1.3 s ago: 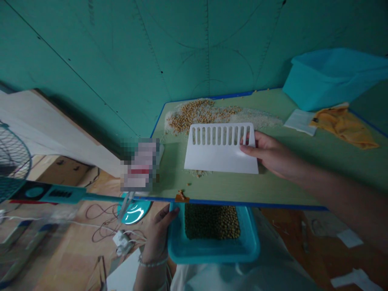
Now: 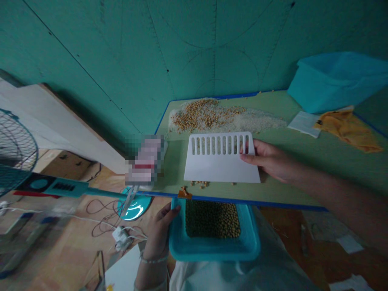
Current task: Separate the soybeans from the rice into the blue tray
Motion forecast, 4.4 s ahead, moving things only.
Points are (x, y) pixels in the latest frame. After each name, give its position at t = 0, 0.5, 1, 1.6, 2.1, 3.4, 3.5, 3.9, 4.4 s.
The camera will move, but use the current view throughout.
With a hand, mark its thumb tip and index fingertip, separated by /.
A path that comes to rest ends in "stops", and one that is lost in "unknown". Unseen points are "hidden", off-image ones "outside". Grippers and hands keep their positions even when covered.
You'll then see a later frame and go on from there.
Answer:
white slotted plastic scraper: (222, 158) (221, 161) (220, 164) (224, 172) (233, 178) (227, 163) (227, 163) (228, 167) (237, 150)
right hand: (236, 158)/(239, 153) (235, 162)/(238, 155) (234, 165)/(234, 156) (241, 178)/(242, 169) (255, 185)/(251, 176) (240, 161)/(233, 150) (240, 161)/(234, 151) (241, 165)/(236, 156) (251, 146)/(250, 142)

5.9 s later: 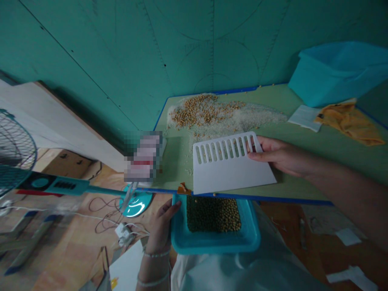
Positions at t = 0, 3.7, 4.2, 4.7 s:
white slotted plastic scraper: (231, 164) (271, 130) (277, 134) (283, 154)
right hand: (244, 159)/(242, 151) (283, 134)/(289, 121) (292, 136)/(296, 122) (296, 153)/(302, 140)

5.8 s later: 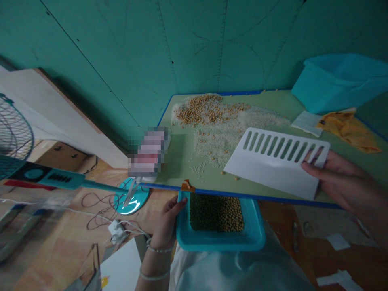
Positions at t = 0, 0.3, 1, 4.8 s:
white slotted plastic scraper: (277, 162) (272, 163) (266, 166) (267, 125)
right hand: (293, 165)/(295, 151) (287, 166)/(290, 155) (286, 166)/(285, 159) (287, 118)/(278, 117)

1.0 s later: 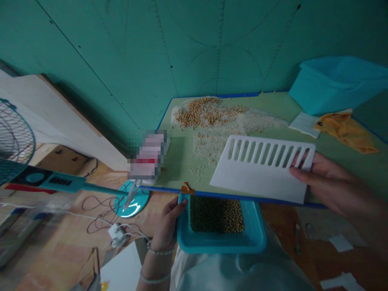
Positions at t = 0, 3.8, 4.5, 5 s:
white slotted plastic scraper: (264, 168) (264, 128) (265, 133) (265, 134)
right hand: (283, 168)/(283, 161) (283, 121)/(275, 120) (282, 123)/(278, 120) (280, 124)/(274, 121)

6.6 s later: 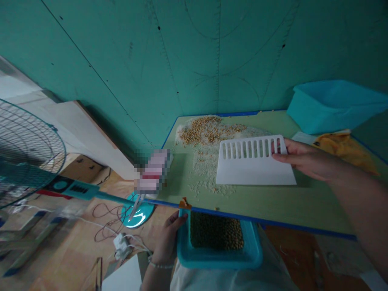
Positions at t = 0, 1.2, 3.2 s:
white slotted plastic scraper: (255, 162) (235, 172) (242, 158)
right hand: (266, 157)/(262, 149) (249, 171)/(244, 164) (261, 159)/(261, 152)

